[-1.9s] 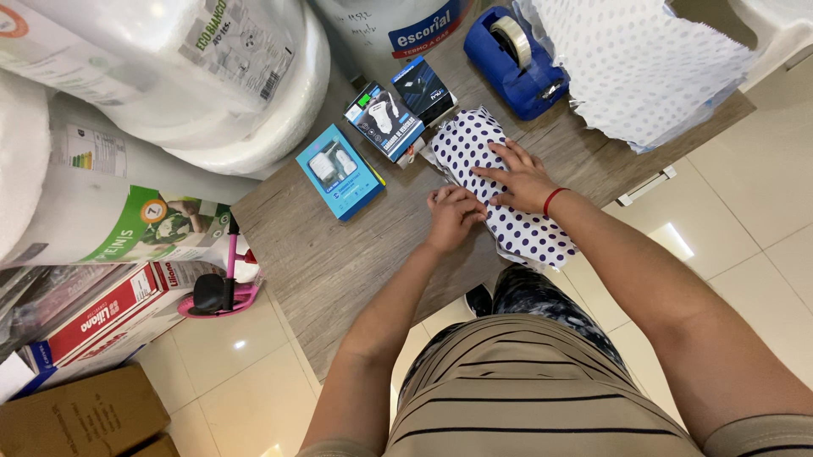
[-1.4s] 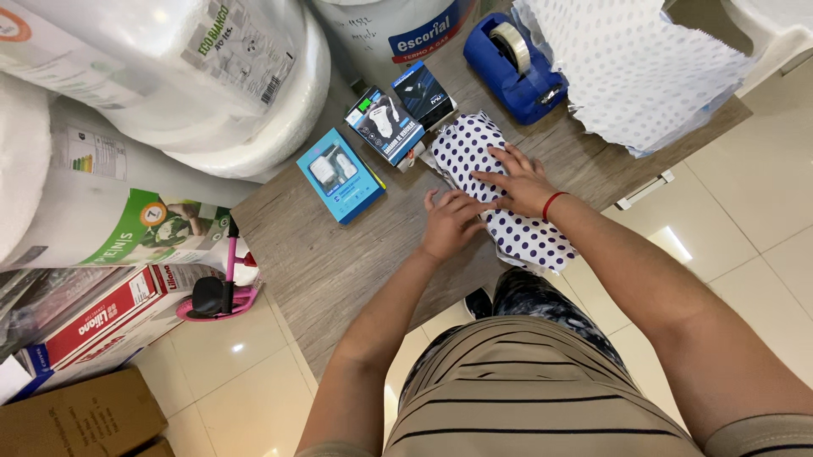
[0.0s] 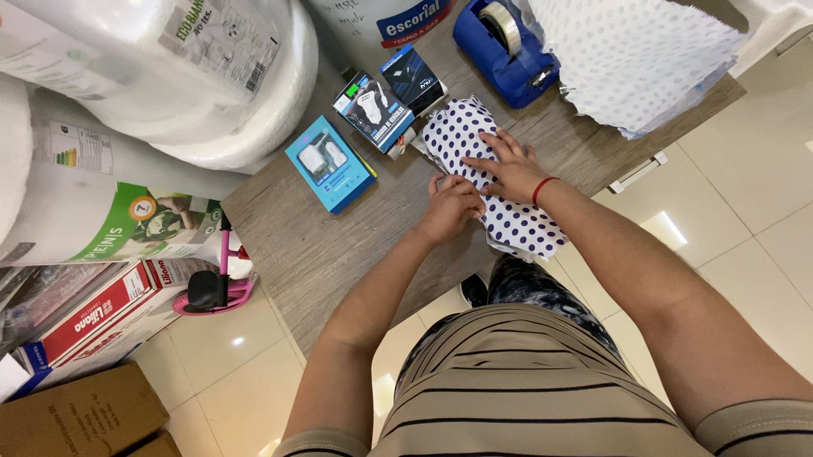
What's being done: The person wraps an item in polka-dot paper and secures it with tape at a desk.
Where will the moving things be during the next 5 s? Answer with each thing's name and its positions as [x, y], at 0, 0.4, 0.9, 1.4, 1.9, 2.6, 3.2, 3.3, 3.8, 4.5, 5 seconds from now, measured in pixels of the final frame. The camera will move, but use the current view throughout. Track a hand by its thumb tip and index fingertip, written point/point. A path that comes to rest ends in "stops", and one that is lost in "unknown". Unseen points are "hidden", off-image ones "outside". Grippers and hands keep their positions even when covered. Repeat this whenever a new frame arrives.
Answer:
polka-dot wrapping paper sheet: [489, 180] [489, 181] [489, 180] [479, 181] [489, 185] [497, 179] [454, 218] [452, 217] [444, 214] [480, 183] [480, 183]
light blue charger box: hidden hidden hidden hidden hidden [461, 185] [473, 197] [473, 197] [475, 181] [382, 196] [312, 153]
left hand: [482, 215]/[481, 212] [479, 216]/[480, 207] [482, 230]/[475, 222] [462, 209]/[448, 188] [466, 217]/[447, 171] [466, 218]/[432, 159] [411, 269]/[372, 224] [407, 269]/[370, 227] [400, 268]/[376, 233] [370, 228]/[368, 214] [277, 178]/[282, 168]
right hand: [479, 189]/[465, 161] [479, 190]/[466, 162] [480, 188]/[465, 161] [461, 200]/[465, 159] [473, 204]/[479, 148] [506, 174]/[502, 143] [499, 182]/[496, 145] [502, 180]/[507, 138] [469, 224]/[486, 158] [380, 228]/[388, 164] [307, 202]/[316, 141]

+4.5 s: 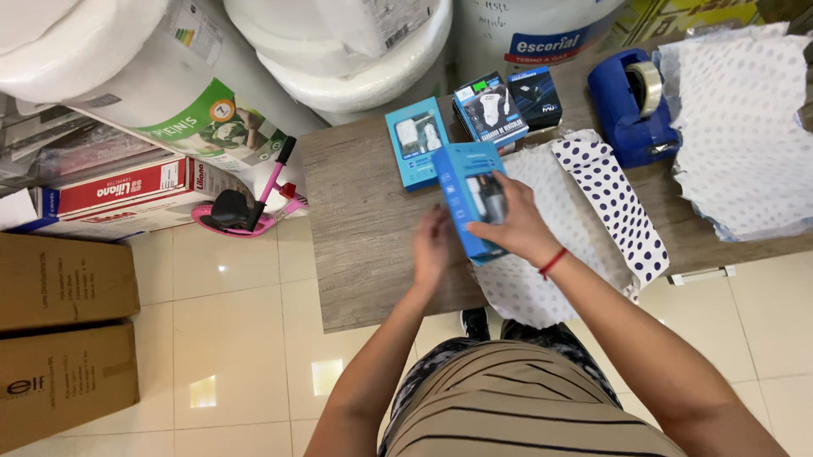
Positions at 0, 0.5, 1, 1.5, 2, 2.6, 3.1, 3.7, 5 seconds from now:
polka-dot wrapping paper sheet: [559, 226] [559, 226] [559, 226] [549, 239] outside outside outside outside outside
light blue charger box: [475, 198] [415, 131] stops
left hand: [443, 222]/[445, 209] [381, 141]/[383, 133] [399, 167]/[377, 154] [483, 264]/[485, 244] [629, 54]/[654, 47] outside [692, 97]/[723, 103] [678, 137]/[685, 133] [652, 170]/[687, 150]
right hand: [467, 227]/[494, 171] [395, 174]/[425, 122] [447, 179]/[442, 165] [613, 240]/[624, 212] outside [768, 250]/outside [774, 210]/outside [679, 164]/[682, 164] [676, 183]/[697, 160]

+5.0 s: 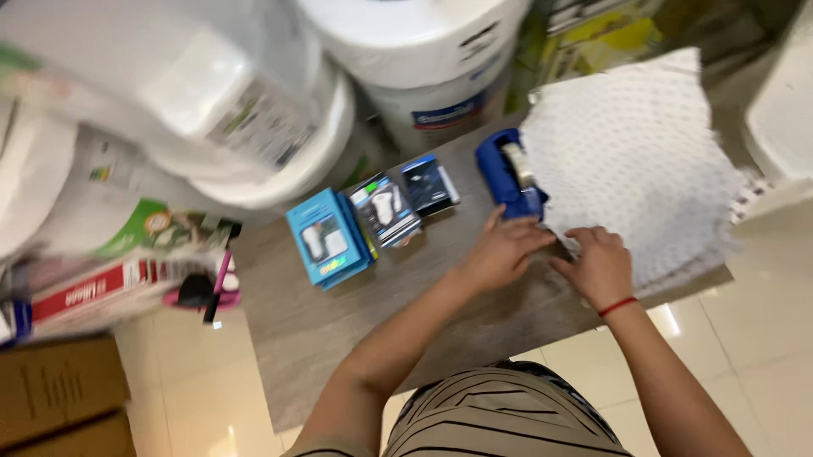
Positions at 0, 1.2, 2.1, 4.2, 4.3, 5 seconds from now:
polka-dot wrapping paper sheet: [625, 165] [567, 212] [567, 212] [682, 283] [545, 243] [375, 280]
light blue charger box: [324, 235] [324, 235] [264, 263] [266, 255] stops
light blue charger box: [344, 272] [344, 272] [281, 299] [239, 279] stops
left hand: [525, 259]/[549, 239] [304, 304]/[301, 293] [255, 302]/[235, 290] [489, 199]/[484, 172] [379, 202]/[368, 174] [274, 270]/[262, 254]
right hand: [554, 263]/[569, 237] [370, 282]/[384, 263] [323, 296]/[333, 273] outside [654, 369]/[680, 325] [425, 396]/[425, 352]

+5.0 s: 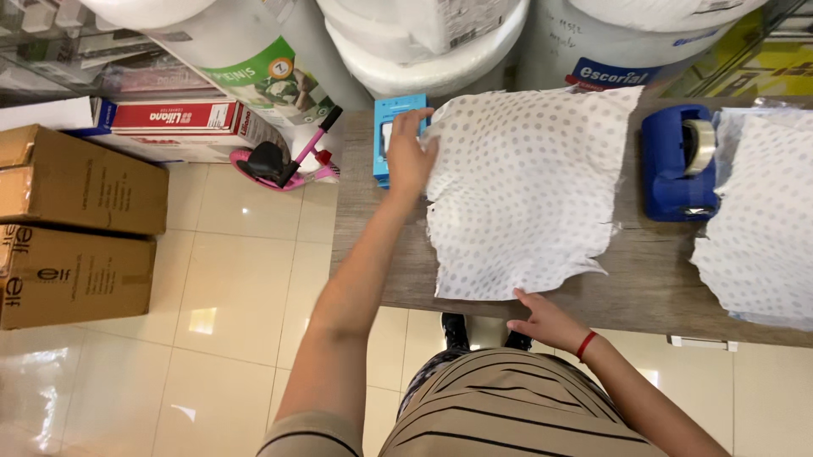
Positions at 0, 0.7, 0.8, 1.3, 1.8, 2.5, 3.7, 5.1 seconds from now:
polka-dot wrapping paper sheet: [527, 193] [528, 181] [527, 180] [527, 179] [533, 192] [514, 212] [513, 203] [507, 221]
light blue charger box: [396, 133] [396, 133] [402, 132] [409, 136] [386, 170] [503, 252] [499, 244] [494, 253]
left hand: [433, 143]/[434, 120] [489, 299]/[502, 280] [487, 298]/[494, 283] [477, 296]/[483, 282] [484, 299]/[496, 272] [457, 308]/[463, 295] [426, 262]/[421, 266] [462, 284]/[475, 268]
right hand: [509, 325]/[516, 289] [358, 190]/[371, 142] [346, 168]/[370, 121] [366, 154]/[412, 106] [395, 212]/[368, 136] [521, 288]/[479, 250] [530, 273]/[542, 271] [538, 299]/[521, 263]

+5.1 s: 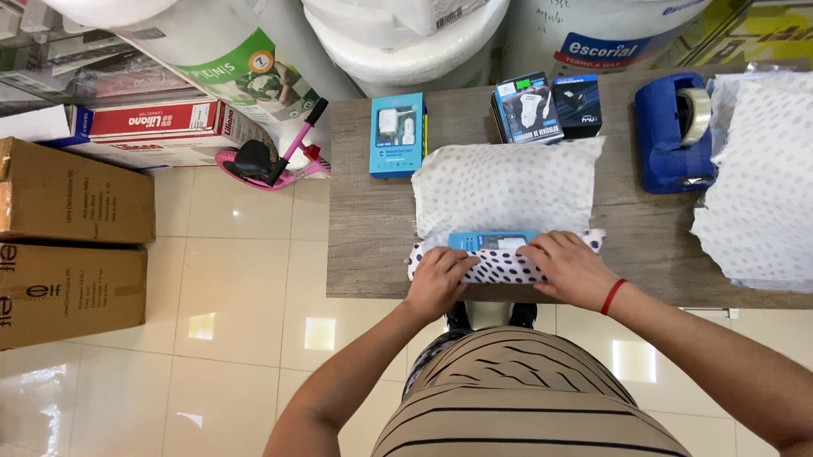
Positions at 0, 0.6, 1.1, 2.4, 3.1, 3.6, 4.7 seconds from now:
polka-dot wrapping paper sheet: [506, 209] [501, 215] [504, 212] [494, 224] [498, 214] stops
left hand: [464, 276]/[476, 259] [464, 230]/[461, 206] [470, 199]/[452, 198] [508, 257]/[507, 202] [495, 243]/[484, 206] [484, 247]/[477, 190] [479, 246]/[468, 204]
right hand: [541, 286]/[522, 251] [536, 234]/[533, 208] [533, 212]/[530, 197] [493, 176]/[496, 181] [497, 210]/[493, 207] [555, 189]/[557, 185] [560, 225]/[537, 201]

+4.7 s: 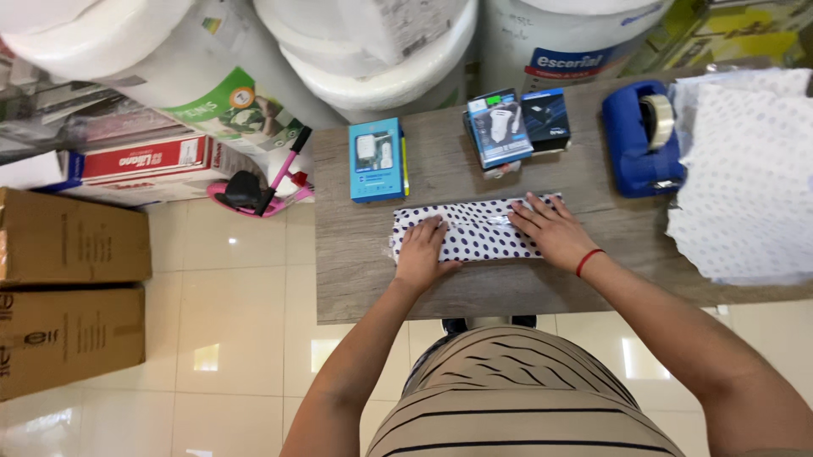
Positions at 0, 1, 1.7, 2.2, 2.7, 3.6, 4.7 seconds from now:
strip of clear tape: hidden [637, 167] [635, 184] [637, 190] [637, 192] [448, 215] [447, 222]
left hand: [458, 265]/[445, 224] [451, 264]/[449, 221] [450, 263]/[449, 221] [448, 261]/[447, 222] [446, 263]/[443, 223] [438, 265]/[426, 211] [442, 265]/[437, 228]
right hand: [537, 238]/[512, 216] [637, 170]/[640, 172] [643, 184]/[645, 190] [638, 192]/[636, 198] [636, 189]/[637, 197] [452, 223]/[455, 213] [451, 224]/[464, 222]

